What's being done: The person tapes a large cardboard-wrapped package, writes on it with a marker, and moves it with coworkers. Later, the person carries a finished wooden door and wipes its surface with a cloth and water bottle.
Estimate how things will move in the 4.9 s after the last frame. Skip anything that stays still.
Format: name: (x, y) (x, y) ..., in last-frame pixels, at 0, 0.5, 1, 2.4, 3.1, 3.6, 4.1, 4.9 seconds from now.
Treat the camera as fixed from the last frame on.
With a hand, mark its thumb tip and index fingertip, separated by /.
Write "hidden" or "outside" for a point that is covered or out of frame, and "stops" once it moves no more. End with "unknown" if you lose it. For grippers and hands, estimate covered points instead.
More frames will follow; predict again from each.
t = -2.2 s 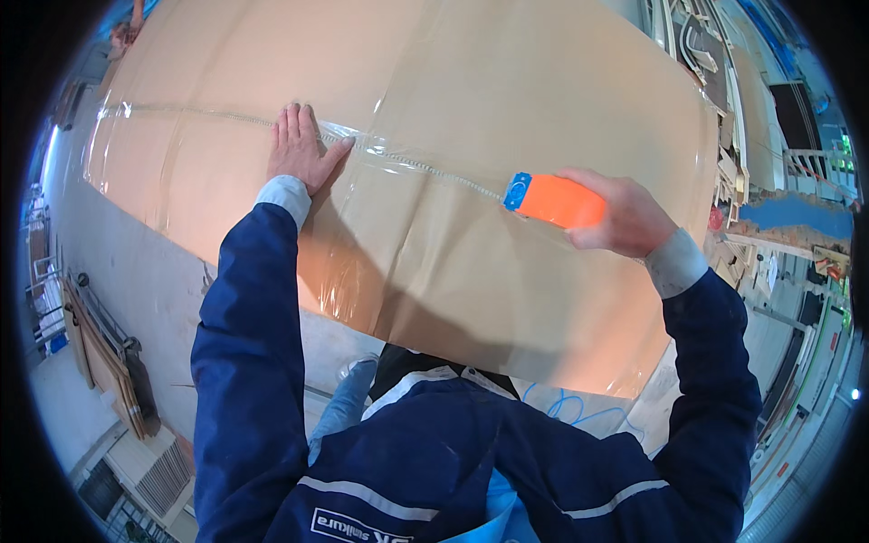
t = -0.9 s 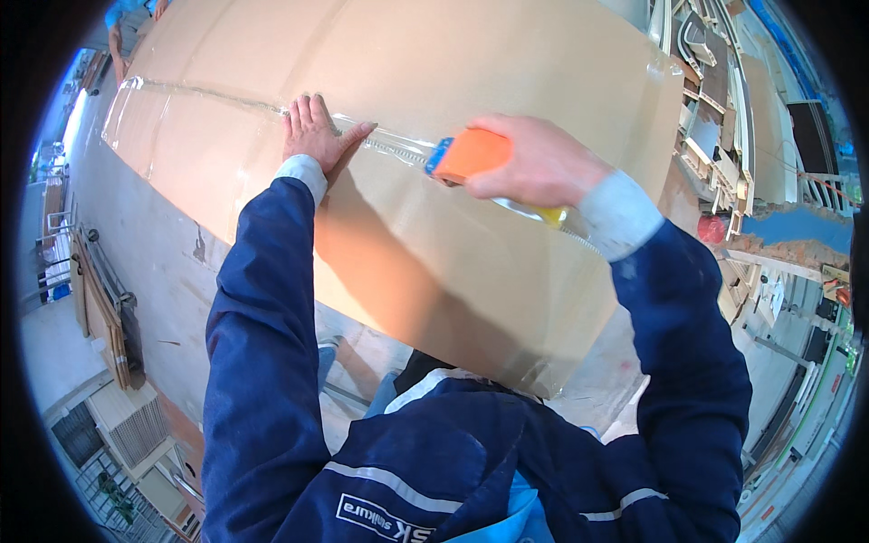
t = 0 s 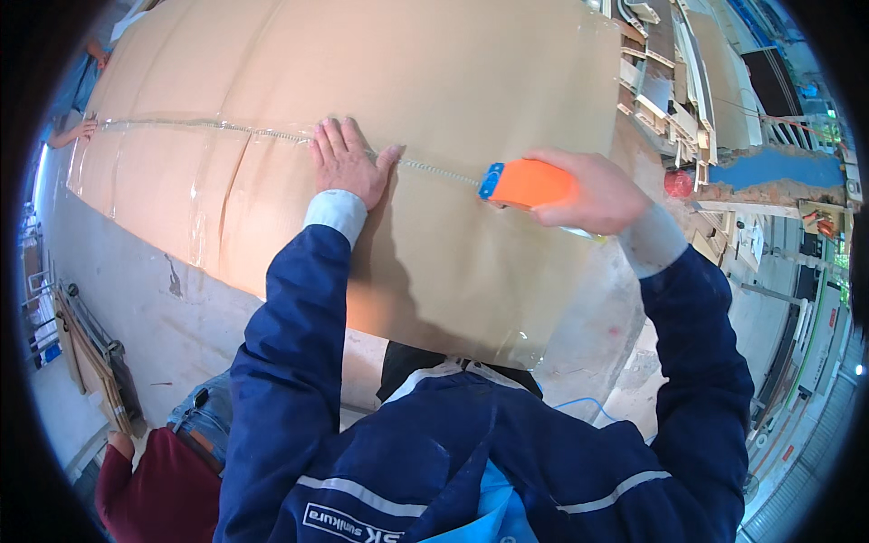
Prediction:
orange tape dispenser: (531, 186) (584, 206) (665, 260) (568, 226) (646, 233) (659, 247) (681, 269) (661, 92)
left hand: (397, 146)/(341, 119) (447, 166)/(398, 136) (430, 168)/(382, 139) (521, 261)/(526, 231) (520, 250)/(519, 231) (490, 167)/(412, 167) (385, 147)/(330, 164) (502, 186)/(521, 150)
right hand: (542, 215)/(533, 165) (578, 230)/(561, 177) (665, 282)/(655, 239) (558, 247)/(550, 209) (641, 241)/(643, 220) (652, 251)/(658, 234) (671, 269)/(682, 263) (654, 104)/(655, 97)

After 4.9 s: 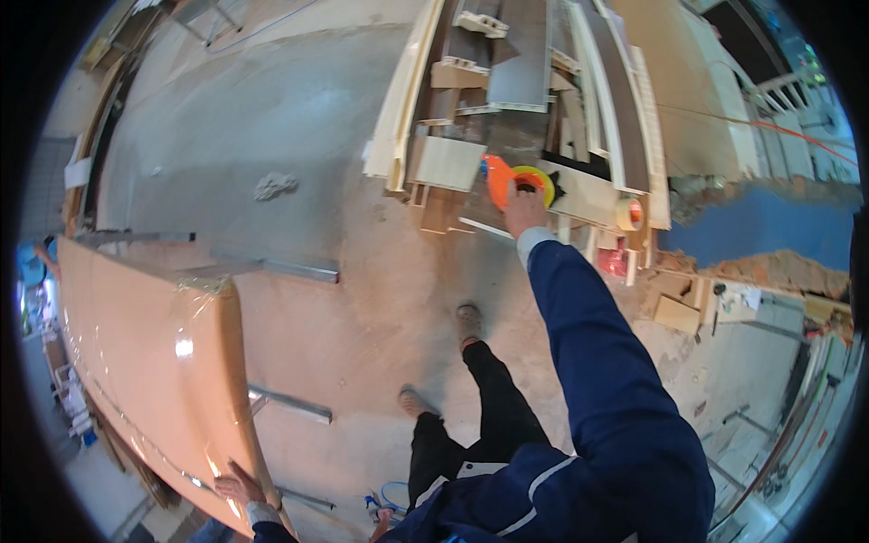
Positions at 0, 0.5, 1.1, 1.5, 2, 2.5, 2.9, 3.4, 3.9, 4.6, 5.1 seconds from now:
blue marker: hidden hidden hidden (836, 312) (790, 393) (679, 496) outside outside outside outside (198, 516)
blue marker cap: hidden hidden hidden hidden hidden hidden outside outside outside outside (196, 511)
left hand: (244, 459)/(215, 470) (234, 437)/(206, 446) (590, 387)/(567, 353) (594, 401)/(566, 383) (590, 418)/(563, 408) (671, 459)/(649, 440) (553, 537)/(544, 525) outside outside outside (200, 513)/(203, 511)
right hand: (508, 207)/(513, 187) (518, 417)/(525, 397) (823, 353)/(820, 349) (832, 318)/(832, 315) (825, 294)/(827, 289) unknown

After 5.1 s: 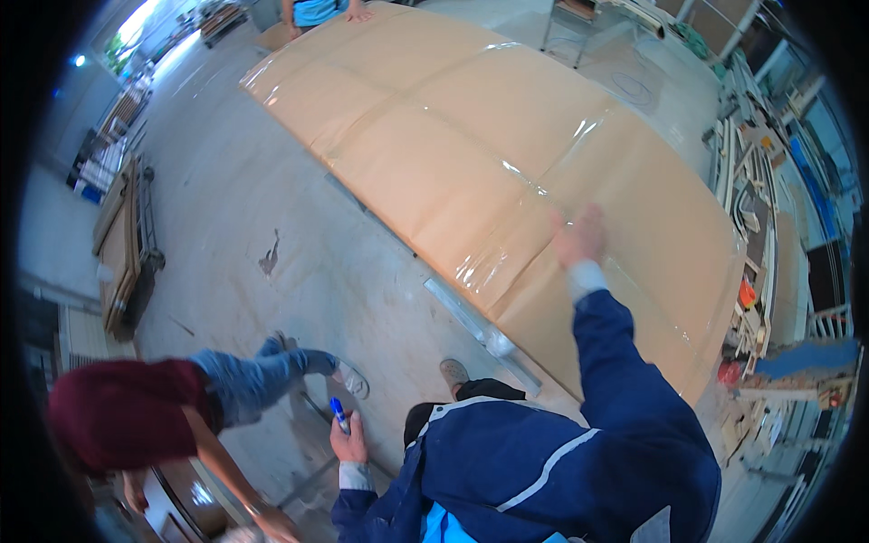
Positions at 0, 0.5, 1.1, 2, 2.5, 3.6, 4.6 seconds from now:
blue marker: (341, 417) (274, 290) (216, 286) (254, 80) (279, 61) (321, 17) (304, 50)
blue marker cap: (337, 406) (274, 282) (215, 282) (267, 79) (288, 61) (271, 36) (372, 50)
left hand: (356, 414)/(352, 413) (283, 292)/(282, 297) (223, 282)/(225, 290) (250, 83)/(253, 84) (272, 68)/(279, 63) (271, 34)/(270, 43) (370, 50)/(376, 46)
right hand: (553, 213)/(590, 206) (497, 177)/(532, 177) (369, 92)/(403, 88) (287, 70)/(311, 61) (281, 80)/(296, 71) (319, 13)/(324, 16) (302, 44)/(317, 52)

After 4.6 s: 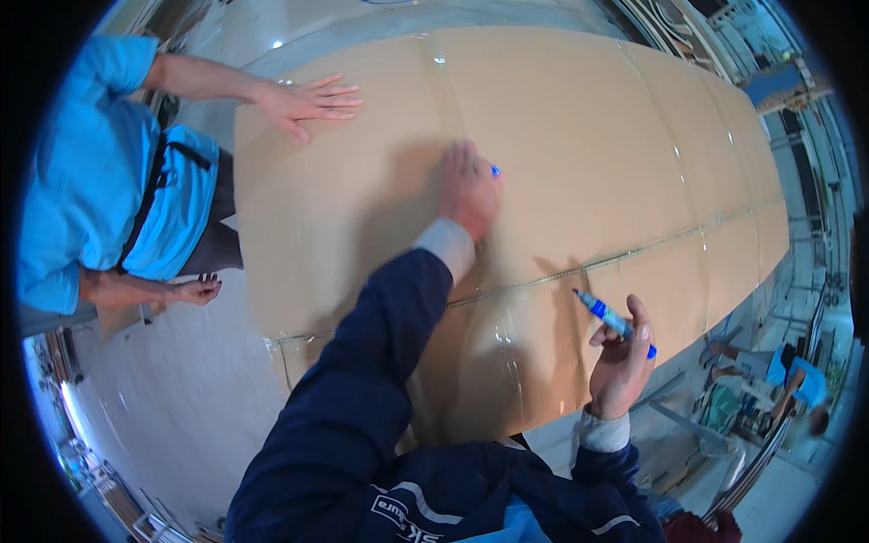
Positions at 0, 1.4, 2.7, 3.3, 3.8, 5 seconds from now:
blue marker: (614, 322) (456, 164) (585, 212) (599, 197) (615, 167) (649, 182)
blue marker cap: (494, 171) (336, 297) (501, 283) stops
left hand: (499, 174)/(481, 157) (341, 295)/(332, 285) (512, 284)/(496, 277) stops
right hand: (647, 324)/(628, 294) (445, 164)/(449, 166) (579, 204)/(574, 206) (597, 194)/(591, 195) (613, 164)/(607, 166) (646, 181)/(642, 180)

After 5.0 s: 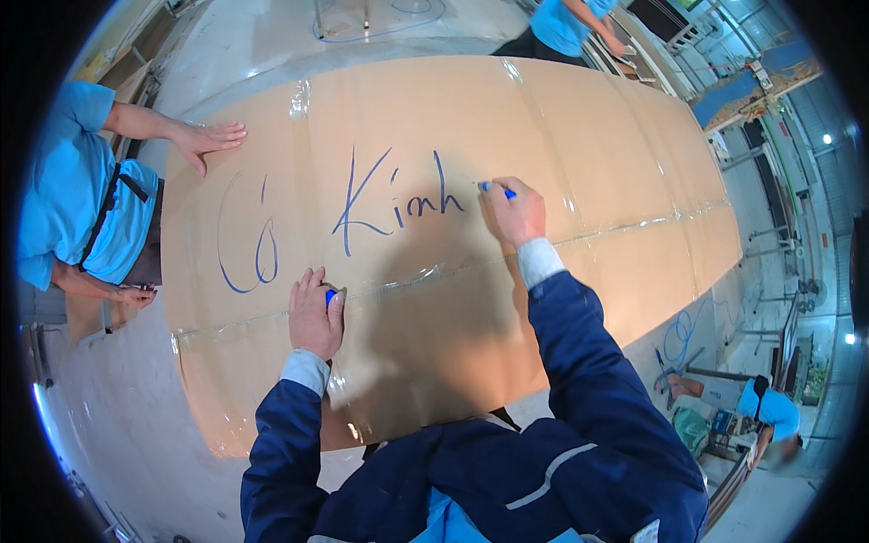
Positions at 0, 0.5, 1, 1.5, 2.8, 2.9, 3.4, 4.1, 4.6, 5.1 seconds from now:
blue marker: (497, 190) (523, 203) (550, 190) (550, 185) (599, 190) (601, 182) (609, 165) (619, 176) (636, 161) (642, 149)
blue marker cap: (331, 296) (483, 278) (479, 277) (477, 278) (479, 277) (479, 277) (478, 278) (442, 280) (437, 284) (434, 286)
left hand: (339, 294)/(331, 287) (494, 277)/(477, 270) stops
right hand: (490, 189)/(492, 189) (518, 191)/(515, 192) (553, 185)/(544, 187) (549, 184)/(542, 188) (601, 183)/(595, 192) (604, 179)/(596, 185) (605, 160)/(598, 165) (622, 176)/(616, 180) (635, 160)/(629, 165) (641, 146)/(638, 148)

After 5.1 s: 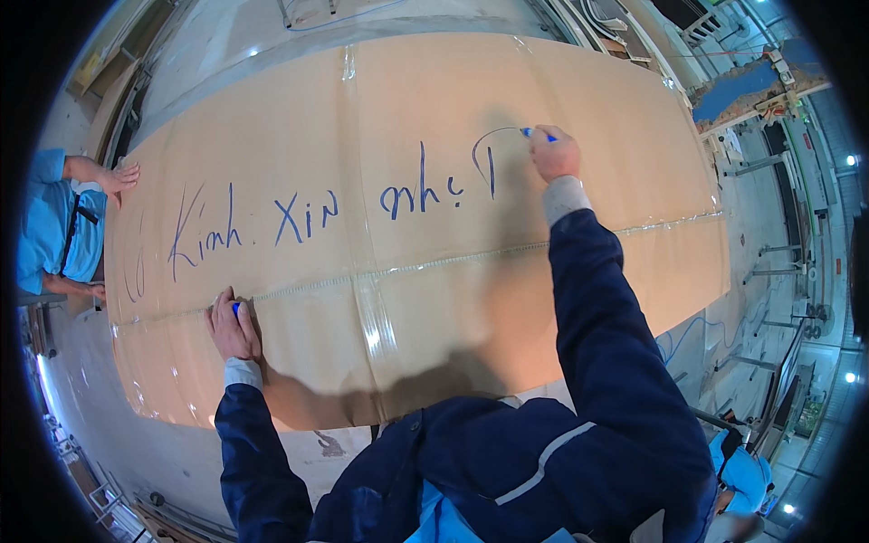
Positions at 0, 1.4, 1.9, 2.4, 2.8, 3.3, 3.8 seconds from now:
blue marker: (539, 134) (586, 253) (544, 407) (663, 419) (706, 377) (730, 328) (798, 314)
blue marker cap: (236, 310) (238, 300) (494, 392) (650, 410) (713, 361) (727, 318) (800, 305)
left hand: (241, 305)/(237, 301) (248, 301)/(237, 289) (490, 379)/(494, 390) (654, 403)/(636, 403) (699, 398)/(689, 400) (766, 346)/(764, 342) (779, 347)/(773, 337)
right hand: (534, 130)/(535, 133) (589, 258)/(588, 250) (555, 418)/(556, 404) (664, 424)/(661, 413) (714, 376)/(709, 378) (734, 335)/(726, 319) (799, 315)/(799, 313)

